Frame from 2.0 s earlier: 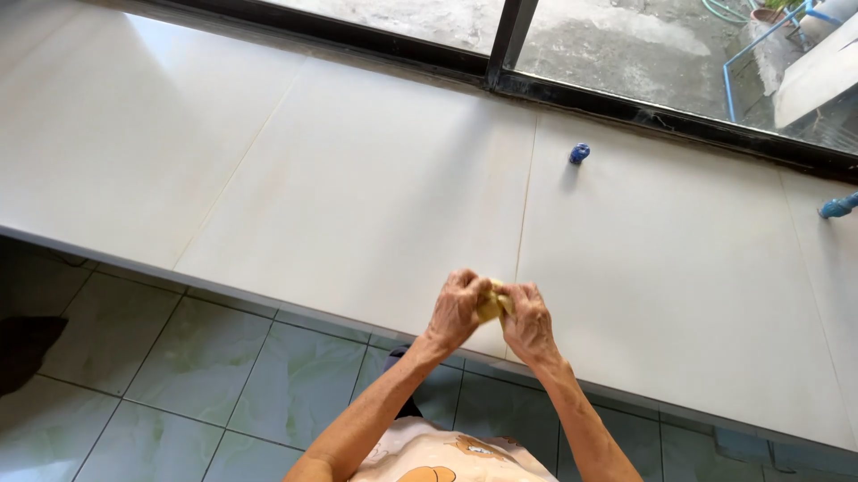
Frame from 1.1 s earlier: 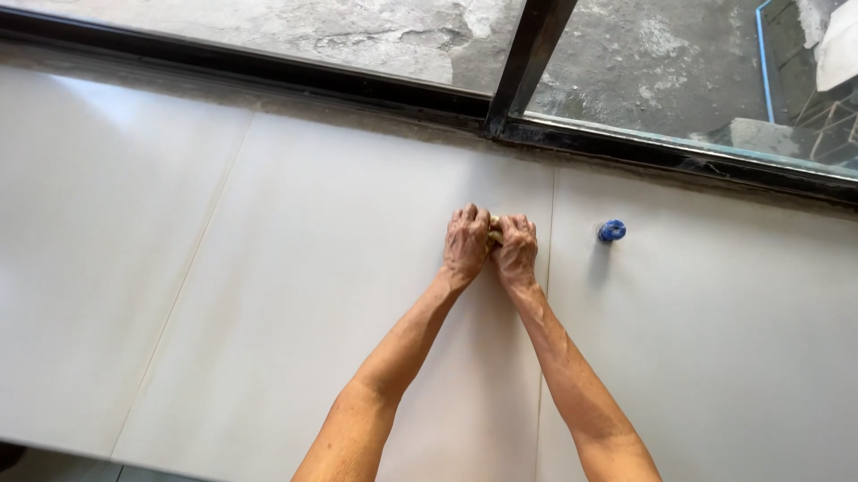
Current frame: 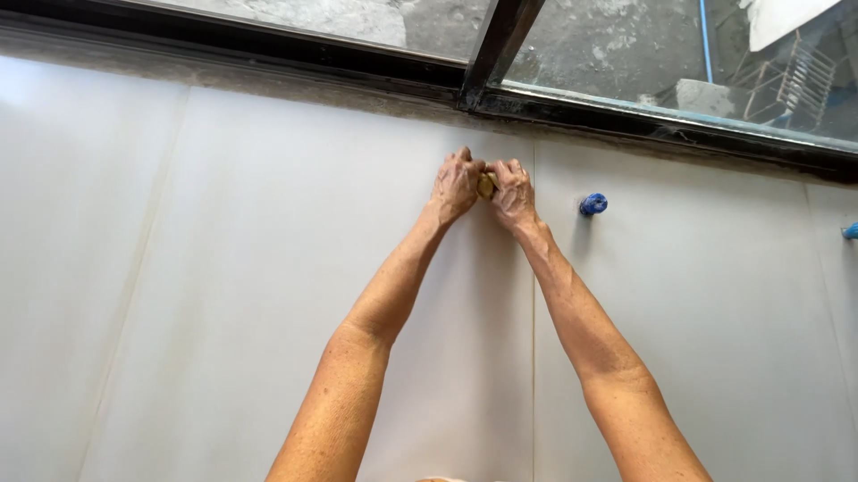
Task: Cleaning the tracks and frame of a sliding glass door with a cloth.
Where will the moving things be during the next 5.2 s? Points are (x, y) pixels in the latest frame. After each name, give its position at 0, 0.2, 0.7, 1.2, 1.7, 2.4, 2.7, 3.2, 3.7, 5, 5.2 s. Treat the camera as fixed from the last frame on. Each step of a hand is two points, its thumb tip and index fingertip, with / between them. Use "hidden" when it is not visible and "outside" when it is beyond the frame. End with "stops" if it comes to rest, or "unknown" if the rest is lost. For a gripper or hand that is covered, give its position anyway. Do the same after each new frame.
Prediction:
yellow cleaning cloth: (485, 185) (496, 233) (504, 385) outside outside (427, 419) (427, 324) (436, 154) (482, 155) (477, 327) (482, 355)
left hand: (477, 180)/(482, 168) (482, 231)/(497, 218) (491, 385)/(499, 369) outside outside/(465, 478) (425, 428)/(423, 405) (419, 330)/(416, 319) (431, 153)/(423, 142) (479, 154)/(475, 138) (462, 334)/(487, 313) (472, 354)/(479, 345)
right hand: (498, 185)/(490, 168) (509, 235)/(501, 219) (522, 386)/(505, 368) outside (484, 481)/(474, 464) (450, 423)/(431, 406) (438, 327)/(429, 315) (443, 153)/(438, 145) (495, 154)/(484, 143) (509, 330)/(488, 314) (505, 356)/(487, 342)

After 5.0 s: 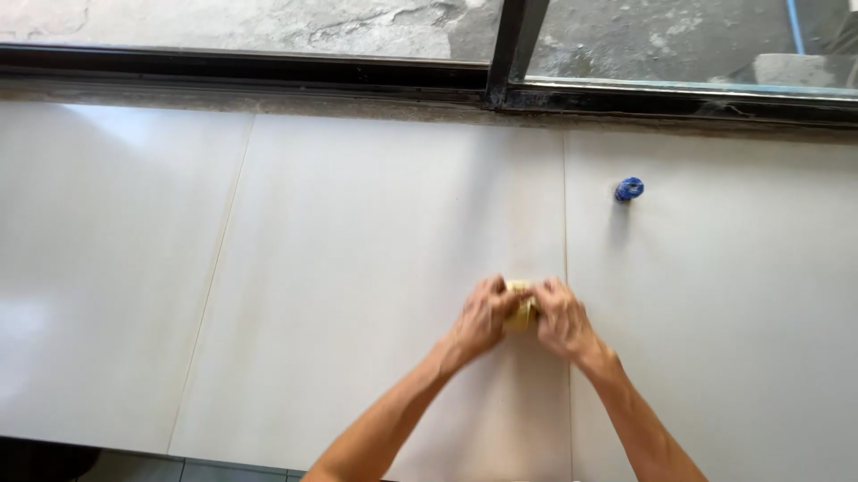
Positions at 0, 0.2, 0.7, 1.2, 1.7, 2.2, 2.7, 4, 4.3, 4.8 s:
yellow cleaning cloth: (519, 307) (525, 334) (517, 256) (518, 196) (533, 336) outside (522, 349) (459, 199) (449, 344) (424, 231)
left hand: (503, 314)/(528, 292) (515, 334)/(522, 325) (508, 258)/(512, 247) (516, 200)/(515, 186) (530, 341)/(527, 330) outside (522, 349)/(527, 331) (447, 195)/(455, 183) (439, 331)/(444, 319) (427, 231)/(426, 217)
right hand: (552, 309)/(529, 294) (548, 335)/(530, 321) (526, 266)/(519, 250) (524, 208)/(525, 191) (556, 344)/(542, 330) outside (531, 360)/(528, 340) (475, 196)/(463, 184) (473, 337)/(454, 325) (444, 231)/(428, 218)

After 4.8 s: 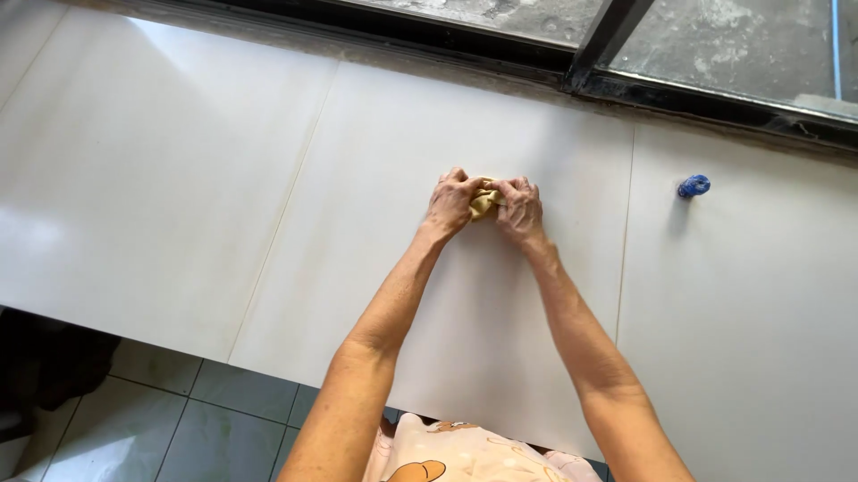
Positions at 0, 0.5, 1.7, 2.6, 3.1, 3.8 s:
yellow cleaning cloth: (484, 199) (500, 277) (562, 267) (560, 386) (558, 409) (514, 299)
left hand: (487, 200)/(488, 186) (491, 279)/(502, 262) (552, 263)/(568, 246) (532, 397)/(551, 382) (528, 409)/(553, 394) (496, 299)/(507, 283)
right hand: (503, 201)/(490, 187) (526, 286)/(509, 268) (578, 266)/(569, 250) (573, 397)/(565, 376) (563, 430)/(563, 399) (527, 301)/(522, 285)

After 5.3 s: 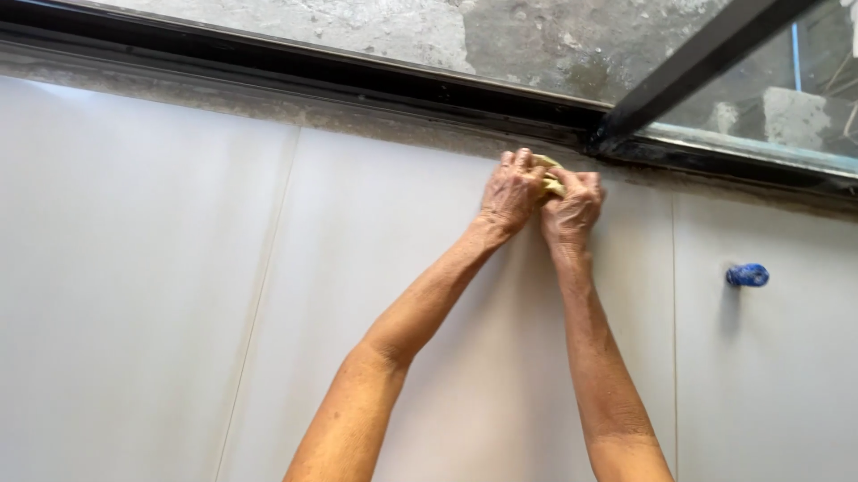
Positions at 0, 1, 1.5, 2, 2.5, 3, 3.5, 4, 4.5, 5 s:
yellow cleaning cloth: (548, 178) (468, 189) (504, 171) (492, 304) (446, 149) (422, 273) (349, 134) (459, 270) (530, 474) outside
left hand: (537, 184)/(543, 163) (451, 199)/(461, 186) (490, 175)/(503, 162) (463, 310)/(485, 287) (433, 159)/(439, 137) (409, 285)/(419, 266) (333, 146)/(342, 119) (434, 294)/(449, 263) outside/(525, 466) outside
right hand: (560, 189)/(552, 169) (497, 194)/(480, 182) (523, 182)/(510, 159) (525, 309)/(504, 290) (460, 161)/(451, 141) (449, 272)/(432, 262) (380, 146)/(355, 123) (491, 262)/(461, 257) outside/(543, 462) outside

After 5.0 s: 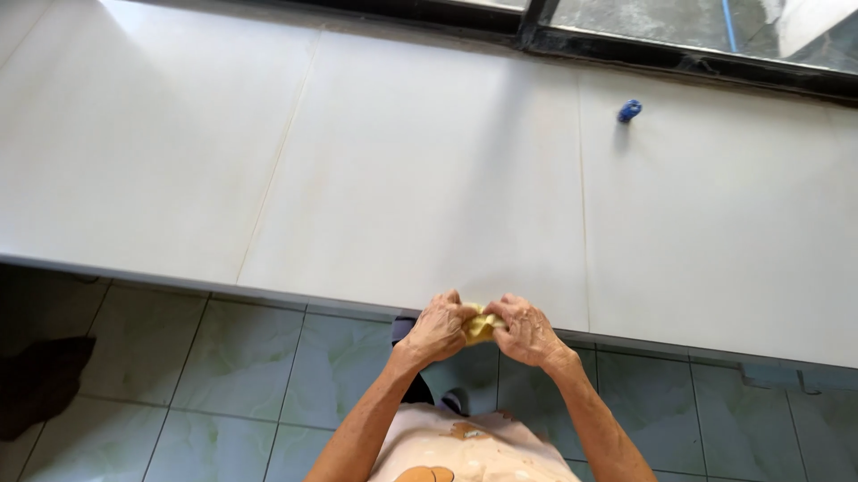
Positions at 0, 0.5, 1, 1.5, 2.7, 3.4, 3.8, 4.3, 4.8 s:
yellow cleaning cloth: (481, 324) (514, 271) (517, 298) (571, 380) (720, 396) (682, 217) (637, 241) (659, 188) (595, 196)
left hand: (468, 325)/(478, 317) (498, 272)/(514, 257) (503, 302)/(511, 283) (560, 375)/(565, 368) (678, 375)/(695, 352) (642, 201)/(658, 196) (660, 219)/(659, 161) (540, 196)/(537, 194) (580, 186)/(581, 184)
right hand: (503, 319)/(492, 305) (539, 282)/(528, 261) (535, 314)/(530, 295) (591, 376)/(581, 362) (754, 370)/(739, 363) (738, 174)/(721, 170) (674, 171)/(664, 165) (729, 133)/(711, 124) (618, 177)/(603, 183)

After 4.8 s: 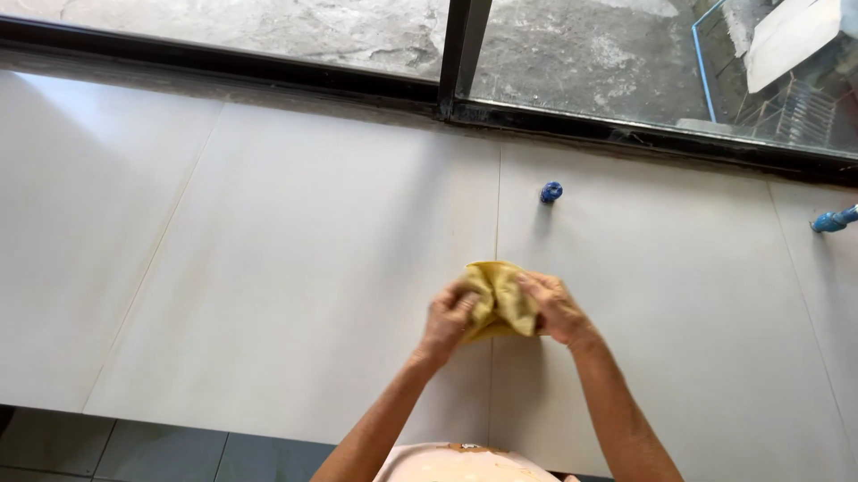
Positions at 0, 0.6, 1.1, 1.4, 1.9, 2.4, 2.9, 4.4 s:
yellow cleaning cloth: (497, 300) (495, 267) (465, 232) (464, 225) (466, 213) (462, 134) (456, 140) (453, 227)
left hand: (476, 295)/(481, 288) (484, 239)/(486, 221) (442, 263)/(447, 252) (443, 218)/(419, 182) (446, 222)/(456, 210) (446, 135)/(454, 120) (442, 160)/(449, 148) (429, 244)/(451, 223)
right hand: (521, 279)/(509, 281) (518, 231)/(513, 230) (486, 266)/(478, 261) (491, 213)/(492, 193) (478, 218)/(476, 212) (468, 135)/(464, 122) (469, 149)/(459, 145) (467, 235)/(463, 227)

